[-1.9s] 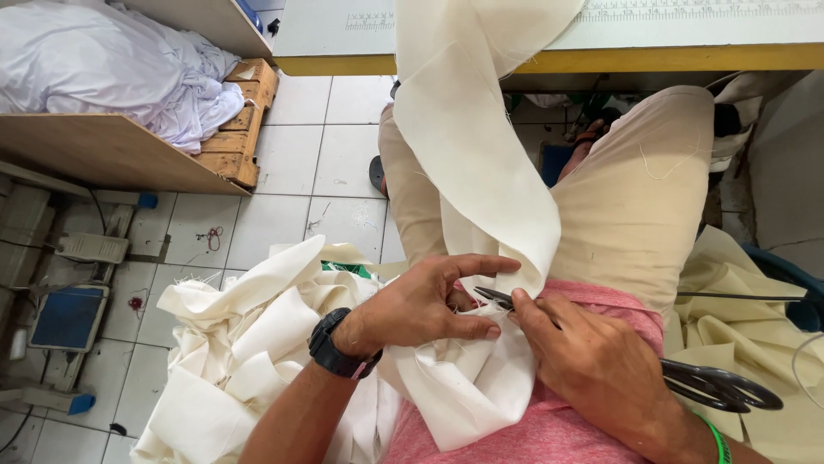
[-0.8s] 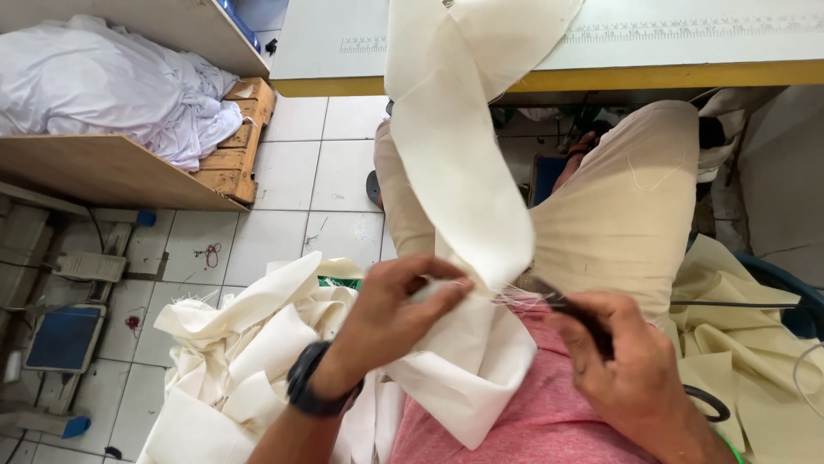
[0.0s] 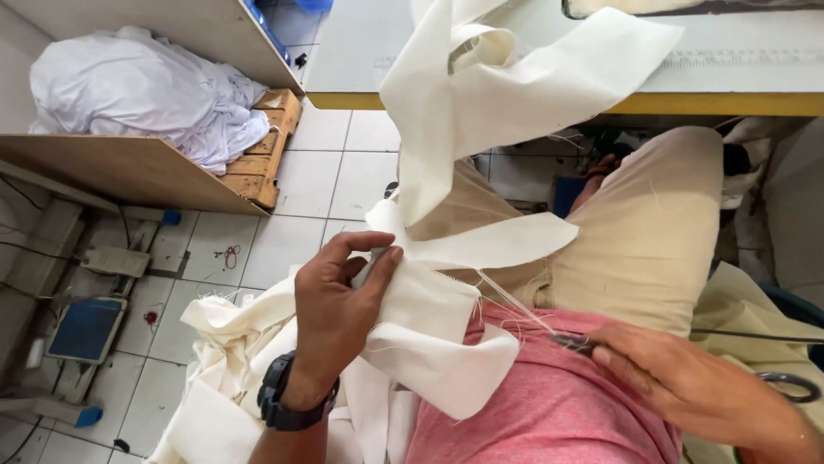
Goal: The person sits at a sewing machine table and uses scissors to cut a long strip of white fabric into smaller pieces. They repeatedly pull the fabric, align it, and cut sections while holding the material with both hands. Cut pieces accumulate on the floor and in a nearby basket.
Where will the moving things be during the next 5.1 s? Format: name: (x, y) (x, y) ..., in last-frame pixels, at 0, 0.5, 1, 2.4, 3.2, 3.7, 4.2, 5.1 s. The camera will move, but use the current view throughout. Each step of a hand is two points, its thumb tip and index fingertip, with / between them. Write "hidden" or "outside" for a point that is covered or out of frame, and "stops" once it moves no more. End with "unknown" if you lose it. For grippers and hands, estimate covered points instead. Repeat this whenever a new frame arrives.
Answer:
black scissors: (669, 365) (676, 319) (604, 351) (591, 323) (635, 286) (674, 209) (552, 195) (709, 320)
long white fabric strip: (425, 232) (413, 232) (440, 244) (462, 258) (453, 252) (499, 247) (501, 262) (529, 268)
left hand: (396, 253)/(391, 244) (384, 255)/(379, 243) (431, 291)/(428, 278) (457, 316)/(464, 302) (454, 366)/(452, 359) unknown
right hand: (594, 353)/(578, 353) (624, 317)/(664, 309) (533, 320)/(541, 321) (559, 349)/(567, 343) (588, 273)/(585, 293) (493, 211)/(541, 131) (520, 201)/(517, 183) (584, 310)/(590, 299)

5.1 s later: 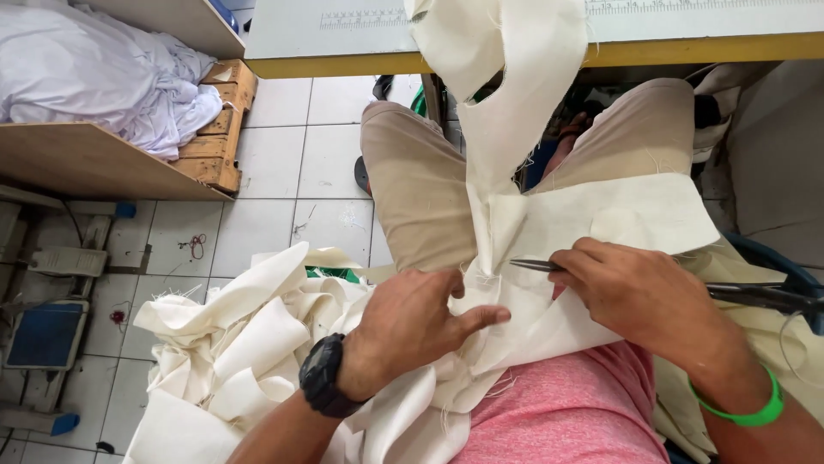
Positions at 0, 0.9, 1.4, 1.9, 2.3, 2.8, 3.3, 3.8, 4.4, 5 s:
black scissors: (682, 286) (654, 256) (613, 260) (583, 236) (618, 304) (657, 364) (671, 356) (663, 346) (633, 279) (537, 275)
long white fabric strip: (502, 245) (497, 243) (480, 223) (502, 257) (510, 264) (511, 270) (518, 260) (512, 260) (482, 254) (469, 237)
left hand: (503, 310)/(453, 303) (479, 244)/(449, 233) (465, 194)/(453, 202) (439, 380)/(439, 370) (494, 388)/(493, 312) (486, 370)/(488, 341) (488, 358)/(501, 328) (485, 355)/(504, 317) (458, 331)/(406, 349) (444, 172)/(426, 175)
right hand: (559, 283)/(565, 272) (559, 218)/(556, 195) (571, 251)/(554, 234) (511, 284)/(536, 208) (582, 321)/(580, 293) (550, 360)/(561, 328) (533, 341)/(534, 298) (556, 339)/(537, 307) (568, 263)/(553, 224) (518, 293)/(510, 297)

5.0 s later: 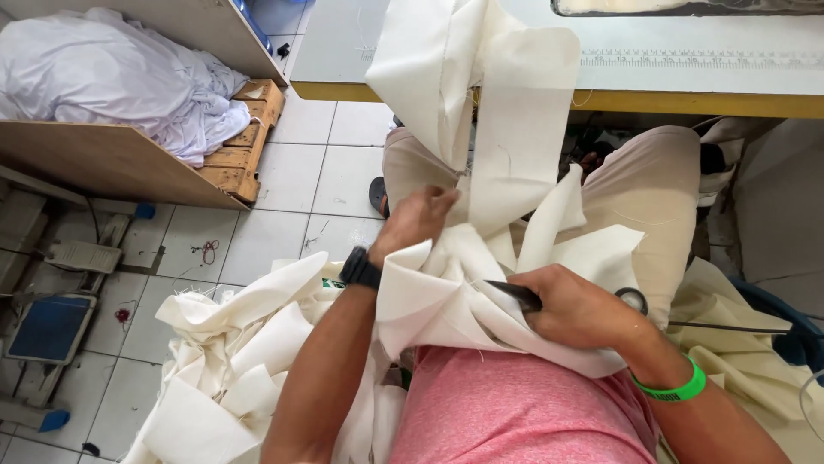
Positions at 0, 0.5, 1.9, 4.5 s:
black scissors: (547, 298) (601, 274) (578, 202) hidden
long white fabric strip: (483, 258) (477, 268) (469, 288) (222, 350)
left hand: (464, 196)/(445, 198) (439, 221)/(427, 239) (446, 236)/(438, 242) (233, 388)/(196, 442)
right hand: (528, 314)/(520, 317) (559, 252)/(548, 239) (465, 216)/(469, 204) unknown

